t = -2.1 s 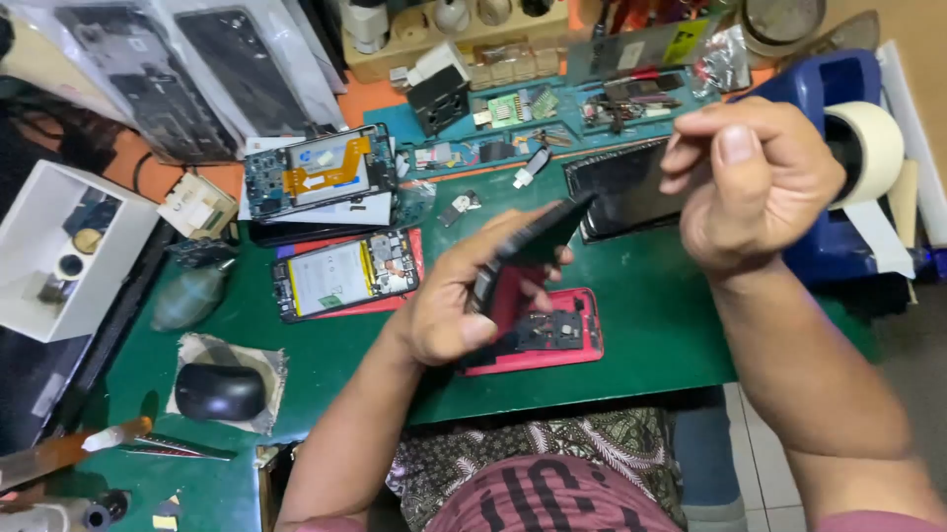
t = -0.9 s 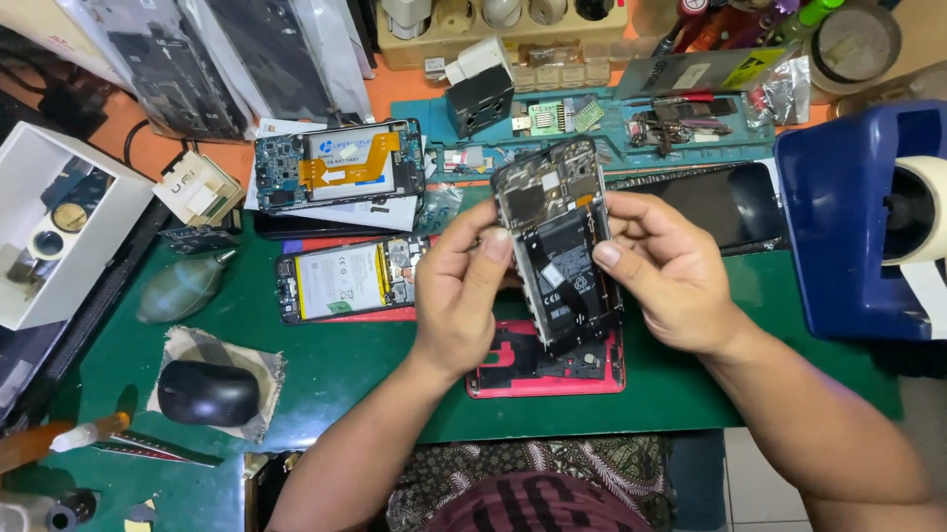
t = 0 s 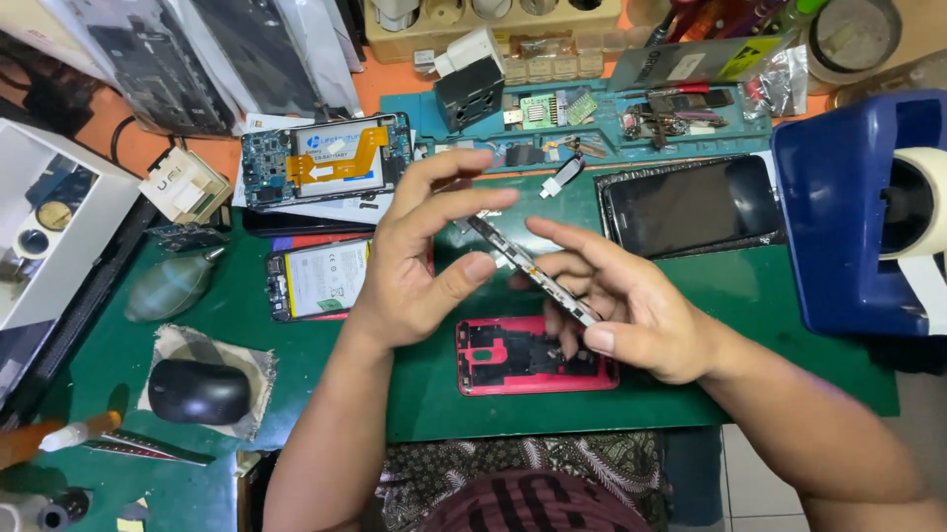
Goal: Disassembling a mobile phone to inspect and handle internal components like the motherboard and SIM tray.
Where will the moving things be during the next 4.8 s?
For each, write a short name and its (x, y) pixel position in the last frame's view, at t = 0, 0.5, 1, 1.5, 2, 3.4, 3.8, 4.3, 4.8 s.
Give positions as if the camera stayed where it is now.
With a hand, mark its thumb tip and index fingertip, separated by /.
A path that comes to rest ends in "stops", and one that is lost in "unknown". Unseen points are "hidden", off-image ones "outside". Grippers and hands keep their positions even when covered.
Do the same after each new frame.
black Redmi phone without back cover: (539, 276) (550, 315) (556, 334) (559, 335) (556, 327) (540, 330) (539, 332) (540, 330) (501, 281)
left hand: (486, 259)/(509, 199) (515, 290)/(515, 268) (538, 319)/(529, 297) (545, 321)/(535, 300) (544, 308)/(540, 287) (536, 322)/(538, 314) (536, 320)/(538, 312) (539, 323)/(543, 307) (486, 245)/(495, 233)
right hand: (588, 329)/(534, 224) (597, 362)/(507, 265) (584, 342)/(511, 273) (581, 347)/(517, 287) (582, 333)/(522, 275) (575, 332)/(523, 291) (573, 333)/(525, 294) (569, 332)/(521, 296) (576, 301)/(506, 311)

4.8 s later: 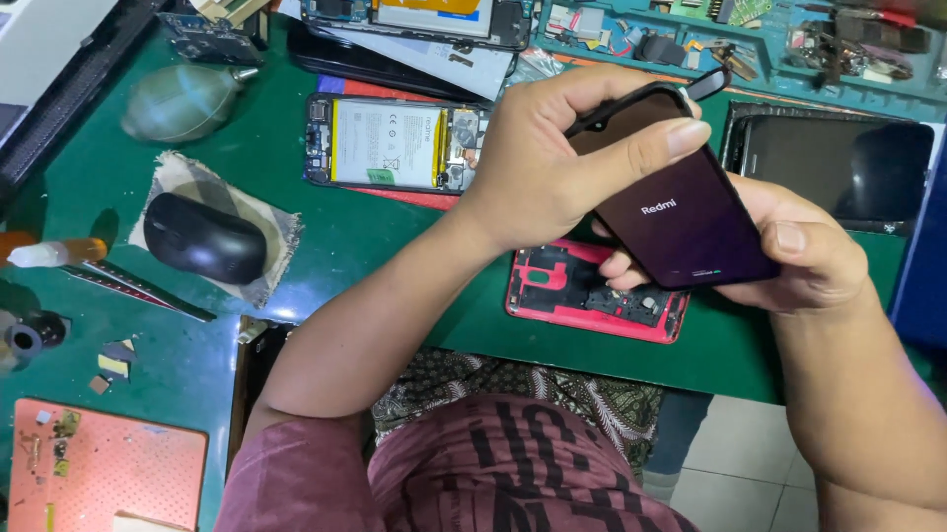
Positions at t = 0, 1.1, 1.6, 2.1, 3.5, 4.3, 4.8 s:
black Redmi phone without back cover: (666, 192) (705, 153) (544, 107) (642, 145) (629, 206) (494, 72) (490, 74)
SIM tray: hidden hidden hidden hidden (706, 173) (606, 214) (606, 214)
left hand: (688, 136)/(687, 125) (686, 176)/outside outside/(523, 9) (664, 95)/(677, 70) (696, 154)/(655, 139) outside outside
right hand: (777, 241)/(631, 233) (709, 254)/(723, 145) (730, 178)/(737, 174) (738, 180)/(744, 152) (737, 173)/(746, 171) (622, 196)/(623, 184) (639, 191)/(651, 187)

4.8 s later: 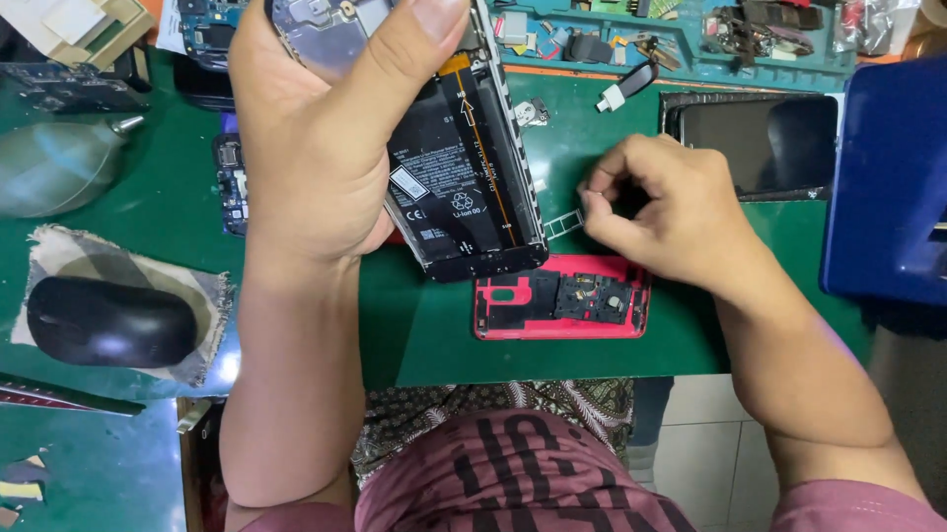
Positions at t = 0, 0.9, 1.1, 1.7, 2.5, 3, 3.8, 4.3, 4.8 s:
SIM tray: (562, 225) (570, 197) (567, 197) (567, 196) (564, 196) (557, 208) stops
left hand: outside outside outside (479, 7)/outside (472, 15)/outside (465, 11)/outside (473, 7)/outside (467, 4)/outside (465, 0)/(436, 4)
right hand: (590, 200)/(602, 195) (590, 195)/(594, 191) (585, 197)/(594, 206) (579, 197)/(586, 200) (579, 194)/(590, 205) (568, 187)/(566, 199) (560, 206)/(567, 202) (554, 216)/(561, 213) (569, 220)/(579, 206)

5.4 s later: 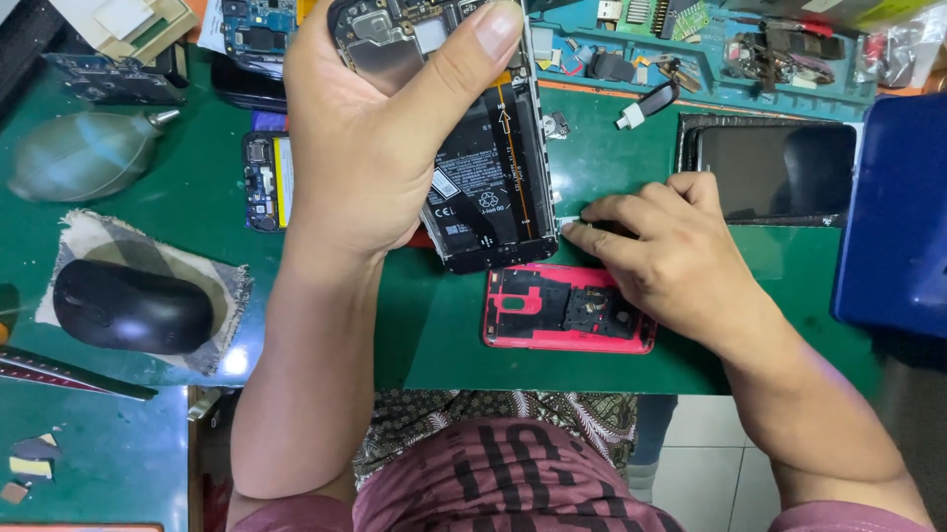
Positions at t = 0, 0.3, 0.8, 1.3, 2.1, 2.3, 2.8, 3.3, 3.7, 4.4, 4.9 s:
black Redmi phone without back cover: (460, 126) (461, 125) (448, 128) (442, 135) (468, 143) (470, 143) (465, 139) (475, 153) (467, 146) (463, 139) (473, 138)
small white SIM card: (556, 197) (556, 197) (556, 197) (556, 197) (556, 197) (556, 197) (556, 197) (556, 197) (605, 189) hidden hidden
left hand: (504, 19)/(476, 21) (503, 20)/(475, 18) (496, 19)/(461, 16) (495, 32)/(451, 11) (529, 78)/(474, 48) (529, 75)/(475, 54) (521, 70)/(461, 60) (537, 87)/(482, 56) (526, 84)/(470, 60) (521, 78)/(480, 25) (528, 80)/(481, 43)
right hand: (599, 232)/(570, 227) (601, 234)/(567, 225) (577, 218)/(564, 215) (557, 200)/(568, 190) (568, 199)/(579, 196) (574, 205)/(584, 204) (575, 193)/(581, 185) (574, 202)/(586, 203) (615, 204)/(618, 200) (558, 247)/(551, 233) (572, 239)/(564, 230)

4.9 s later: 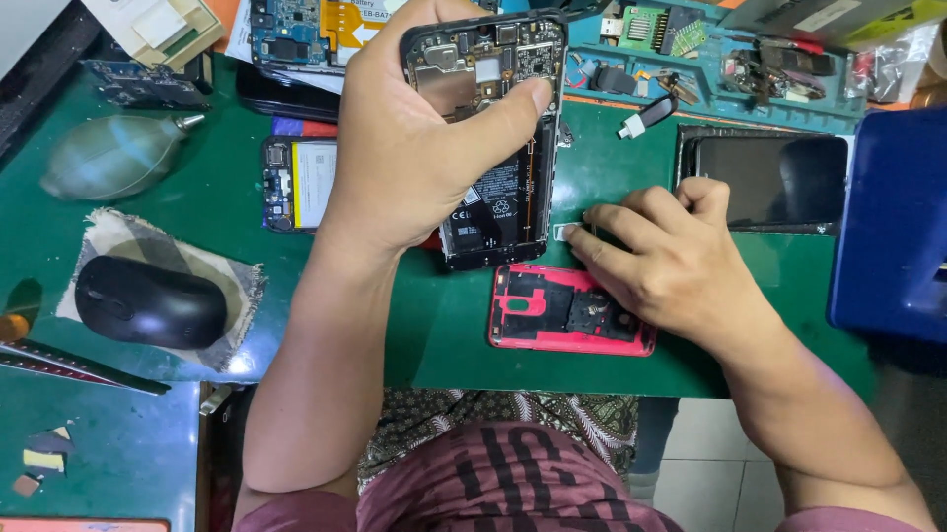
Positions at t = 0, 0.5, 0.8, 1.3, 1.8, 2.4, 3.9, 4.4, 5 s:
black Redmi phone without back cover: (490, 140) (482, 141) (484, 137) (491, 140) (496, 152) (492, 153) (617, 230) (636, 259) (621, 240)
SIM tray: (568, 232) (568, 232) (568, 232) (573, 237) (577, 241) hidden (700, 193) (673, 225) hidden
left hand: (541, 88)/(500, 53) (536, 85)/(497, 57) (537, 85)/(499, 51) (544, 91)/(506, 59) (553, 96)/(505, 76) (546, 91)/(504, 58) (660, 183)/(636, 86) (684, 223)/(669, 129) (670, 191)/(646, 79)
right hand: (577, 241)/(570, 232) (571, 237)/(564, 224) (576, 249)/(602, 233) (603, 274)/(569, 245) (570, 261)/(577, 217) (566, 228)/(576, 214) (704, 199)/(660, 207) (656, 234)/(663, 218) (714, 186)/(647, 186)

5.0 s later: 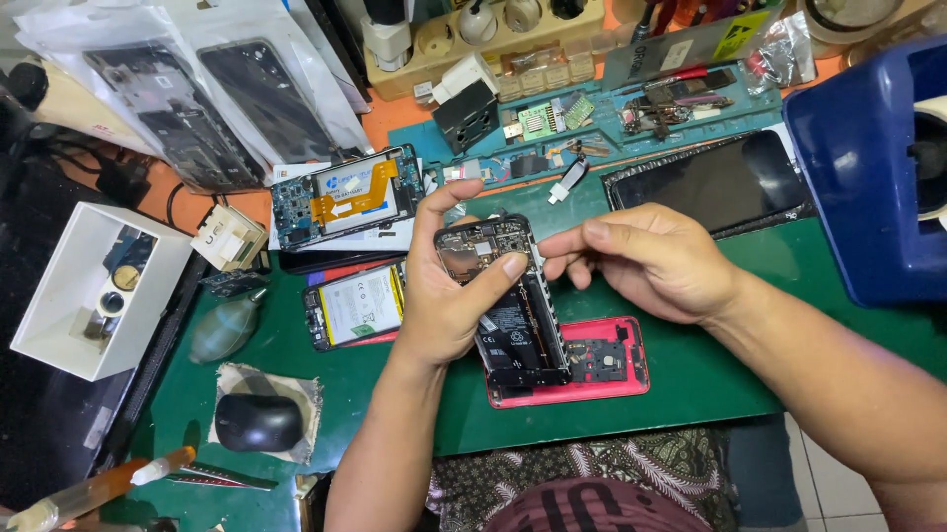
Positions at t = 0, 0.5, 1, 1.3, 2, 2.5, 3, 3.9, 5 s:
black Redmi phone without back cover: (503, 301) (490, 291) (480, 298) (463, 264) (615, 149) (615, 176) (575, 240) (524, 244) (535, 224)
red phone back cover: (568, 362) (568, 362) (568, 362) (568, 362) (572, 361) (557, 304) (540, 313) stops
left hand: (522, 257)/(480, 190) (499, 243)/(456, 181) (489, 246)/(443, 190) (440, 225)/(396, 195) (580, 430)/(614, 313) (567, 347)/(576, 266) (497, 274)/(506, 196) (510, 237)/(497, 222) (533, 223)/(515, 183)
right hand: (589, 233)/(546, 247) (632, 254)/(599, 252) outside/(935, 435) (509, 334)/(496, 218) (590, 200)/(666, 105) (673, 258)/(579, 201) (647, 251)/(528, 250) (571, 244)/(567, 283) (576, 228)/(570, 268)

